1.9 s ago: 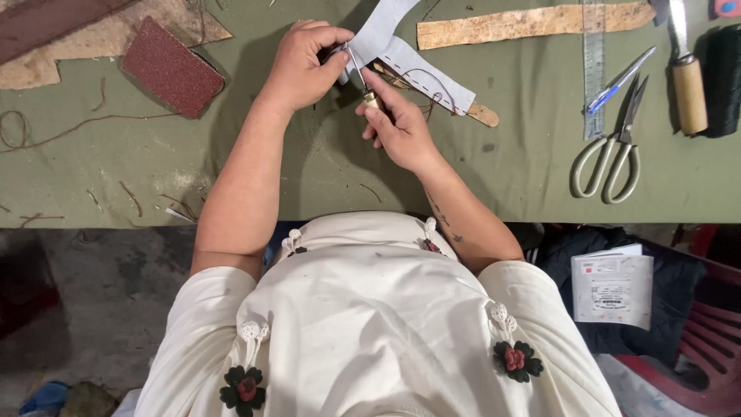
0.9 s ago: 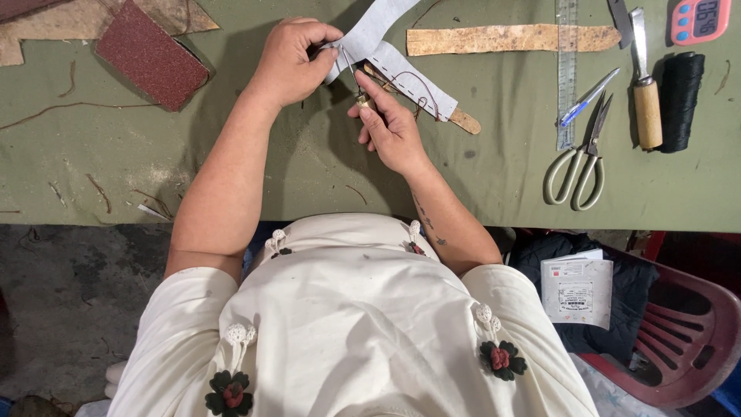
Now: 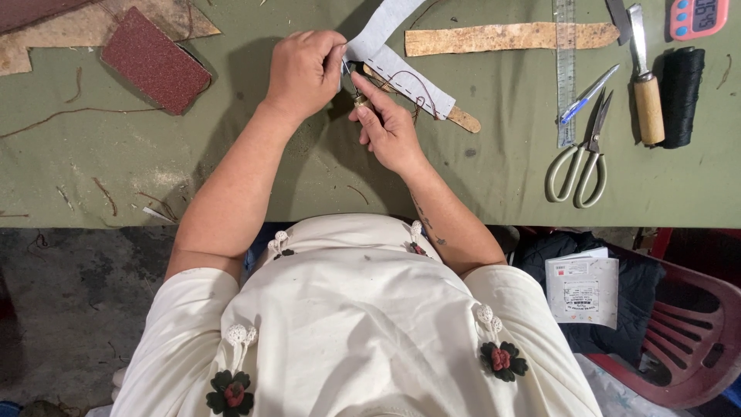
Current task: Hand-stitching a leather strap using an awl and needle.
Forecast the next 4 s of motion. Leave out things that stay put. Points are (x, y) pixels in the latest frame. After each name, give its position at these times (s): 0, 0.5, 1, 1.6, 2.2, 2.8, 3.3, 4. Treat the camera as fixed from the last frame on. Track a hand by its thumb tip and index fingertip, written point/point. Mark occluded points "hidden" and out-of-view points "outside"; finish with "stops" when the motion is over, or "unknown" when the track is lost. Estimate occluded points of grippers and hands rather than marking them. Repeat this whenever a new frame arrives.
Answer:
black leather strap with grey backing: (354, 49) (362, 49) (365, 50) (377, 32) (339, 58) (372, 27) (358, 49) (354, 43)
awl with wooden handle: (359, 101) (362, 102) (364, 103) (387, 80) (368, 78) (379, 68) (372, 67) (377, 72)
brown stitching thread: (415, 81) (415, 81) (415, 81) (415, 81) (415, 81) hidden hidden (372, 12)
left hand: (341, 46)/(341, 52) (344, 48)/(344, 58) (347, 53)/(347, 60) (354, 73)/(343, 53) (189, 72)/(178, 47) (361, 23)/(369, 27) (364, 35)/(370, 37) (358, 44)/(368, 19)
right hand: (360, 109)/(356, 77) (362, 109)/(359, 79) (362, 109)/(361, 79) (386, 85)/(386, 57) (367, 85)/(363, 59) (376, 53)/(370, 36) (369, 69)/(363, 57) (369, 76)/(367, 33)

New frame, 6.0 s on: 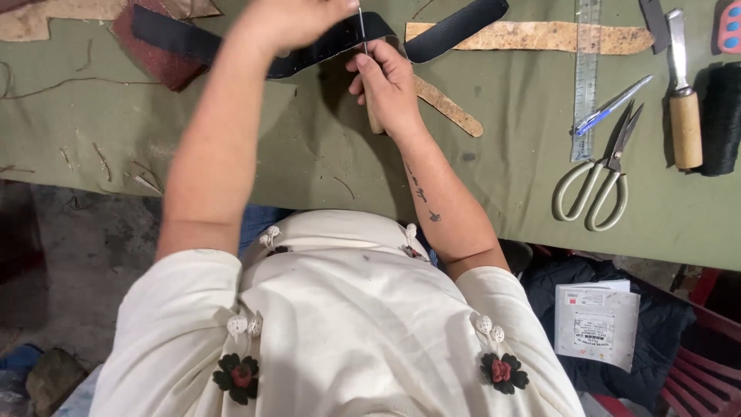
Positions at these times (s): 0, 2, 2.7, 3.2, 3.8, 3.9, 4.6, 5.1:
black leather strap with grey backing: (342, 39) (336, 38) (343, 35) (339, 37) (346, 31) (347, 28) (344, 34) (340, 20)
brown stitching thread: (357, 9) hidden outside stops
right hand: (361, 57)/(353, 61) (361, 67)/(347, 57) (368, 61)/(354, 51) (366, 63)/(356, 53) (369, 64)/(357, 53) (369, 63)/(358, 52) (364, 64)/(357, 40) (362, 65)/(362, 29)

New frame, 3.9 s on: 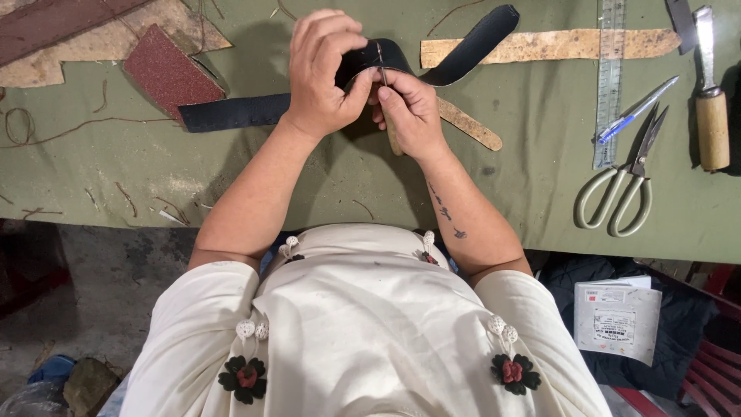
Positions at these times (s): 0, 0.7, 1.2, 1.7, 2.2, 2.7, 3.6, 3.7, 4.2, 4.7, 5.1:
black leather strap with grey backing: (359, 58) (357, 64) (351, 48) (351, 46) (348, 47) (347, 48) (350, 46) (350, 45) (346, 47) (356, 44) (354, 57)
awl with wooden handle: (390, 107) (385, 104) (385, 97) (386, 116) (386, 117) (387, 118) (380, 108) (380, 108) (379, 100) (374, 97) (386, 118)
left hand: (372, 64)/(363, 43) (369, 57)/(368, 58) (360, 42)/(357, 52) (357, 38)/(357, 50) (356, 38)/(357, 48) (355, 39)/(357, 49) (353, 38)/(355, 45) (353, 38)/(355, 46) (358, 41)/(355, 49) (349, 34)/(348, 52) (353, 37)/(349, 55)
right hand: (382, 88)/(370, 76) (377, 90)/(368, 66) (374, 89)/(374, 53) (377, 86)/(362, 57) (377, 87)/(364, 56) (377, 87)/(363, 58) (370, 92)/(367, 56) (369, 93)/(367, 56) (369, 94)/(372, 55) (364, 92)/(366, 54) (376, 98)/(366, 63)

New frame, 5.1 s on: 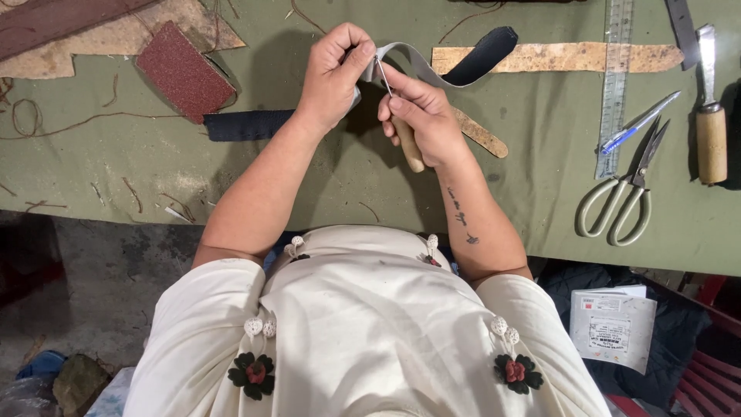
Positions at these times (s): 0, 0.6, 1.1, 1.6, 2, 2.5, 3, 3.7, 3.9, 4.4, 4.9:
black leather strap with grey backing: (373, 60) (385, 62) (376, 54) (373, 61) (374, 66) (372, 63) (368, 61) (386, 66) (386, 67) (381, 70) (375, 59)
awl with wooden handle: (399, 122) (409, 95) (403, 91) (405, 107) (401, 108) (397, 101) (409, 101) (433, 109) (465, 126) (575, 193) (623, 265)
brown stitching thread: (306, 19) (306, 19) (306, 19) (306, 19) (306, 19) (306, 19) (391, 48) (415, 69) (437, 83) (508, 132) (541, 177)
left hand: (373, 41)/(368, 58) (382, 47)/(378, 57) (371, 41)/(363, 56) (372, 47)/(365, 57) (376, 48)/(383, 56) (375, 45)/(378, 58) (371, 41)/(374, 54) (387, 64)/(387, 62) (386, 64)/(387, 61) (383, 62)/(382, 63) (374, 48)/(373, 51)
right hand: (391, 101)/(383, 67) (395, 94)/(388, 66) (393, 92)/(382, 62) (392, 94)/(380, 65) (392, 90)/(387, 66) (384, 92)/(384, 81) (400, 81)/(395, 66) (436, 68)/(439, 44) (478, 83)/(486, 60) (599, 150)/(618, 138) (674, 243)/(688, 233)

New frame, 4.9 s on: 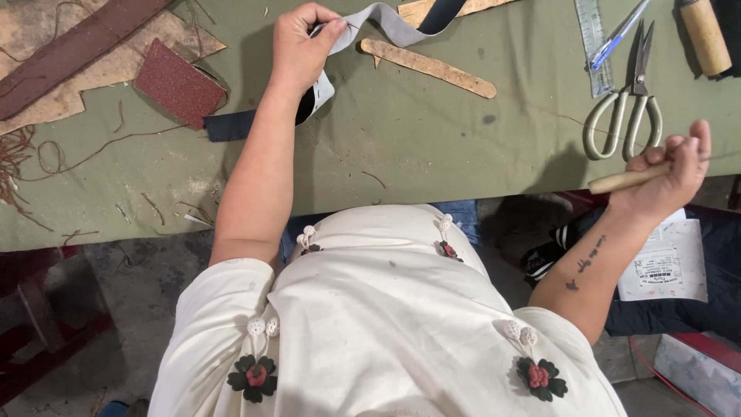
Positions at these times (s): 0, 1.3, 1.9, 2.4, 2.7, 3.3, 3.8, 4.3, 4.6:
black leather strap with grey backing: (345, 32) hidden (351, 45) (364, 42) (363, 36) (350, 38) outside outside outside
awl with wooden handle: (643, 176) (662, 127) (396, 82) (391, 82) (391, 83) (403, 89) (435, 55) (402, 16) (368, 56)
brown stitching thread: (533, 104) (322, 76) (247, 61) stops
right hand: (688, 137)/(701, 124) (716, 83)/(700, 69) (359, 40)/(366, 51) (369, 38)/(368, 49) (367, 35)/(359, 36) (369, 50)/(357, 22) outside (390, 21)/outside (356, 66)/(357, 31)

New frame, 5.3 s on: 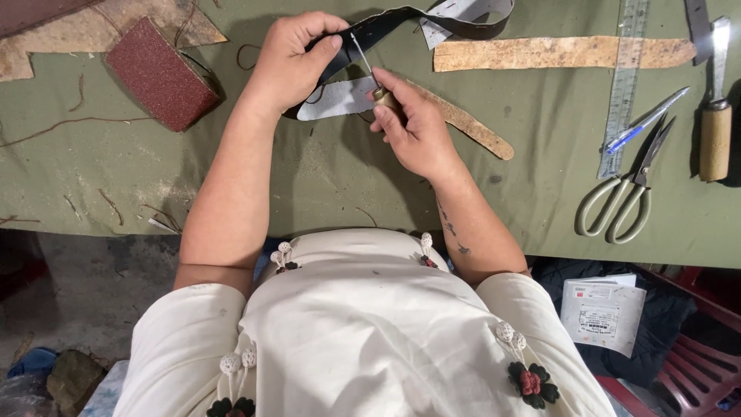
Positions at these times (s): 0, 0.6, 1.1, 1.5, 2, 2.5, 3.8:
black leather strap with grey backing: (373, 27) (372, 29) (375, 25) (373, 30) (383, 25) (392, 54) (371, 56)
awl with wooden handle: (382, 96) (381, 98) (381, 96) (379, 93) (378, 87) (379, 82) (395, 95)
left hand: (340, 38)/(352, 34) (340, 37)/(352, 34) (344, 37)/(350, 31) (350, 31)/(349, 36) (349, 29)/(357, 31) (366, 48)/(373, 52) (313, 105)/(311, 88)
right hand: (378, 109)/(375, 71) (380, 108)/(373, 72) (380, 104)/(371, 67) (378, 99)/(368, 64) (379, 96)/(367, 62) (378, 84)/(368, 56) (396, 80)/(386, 49)

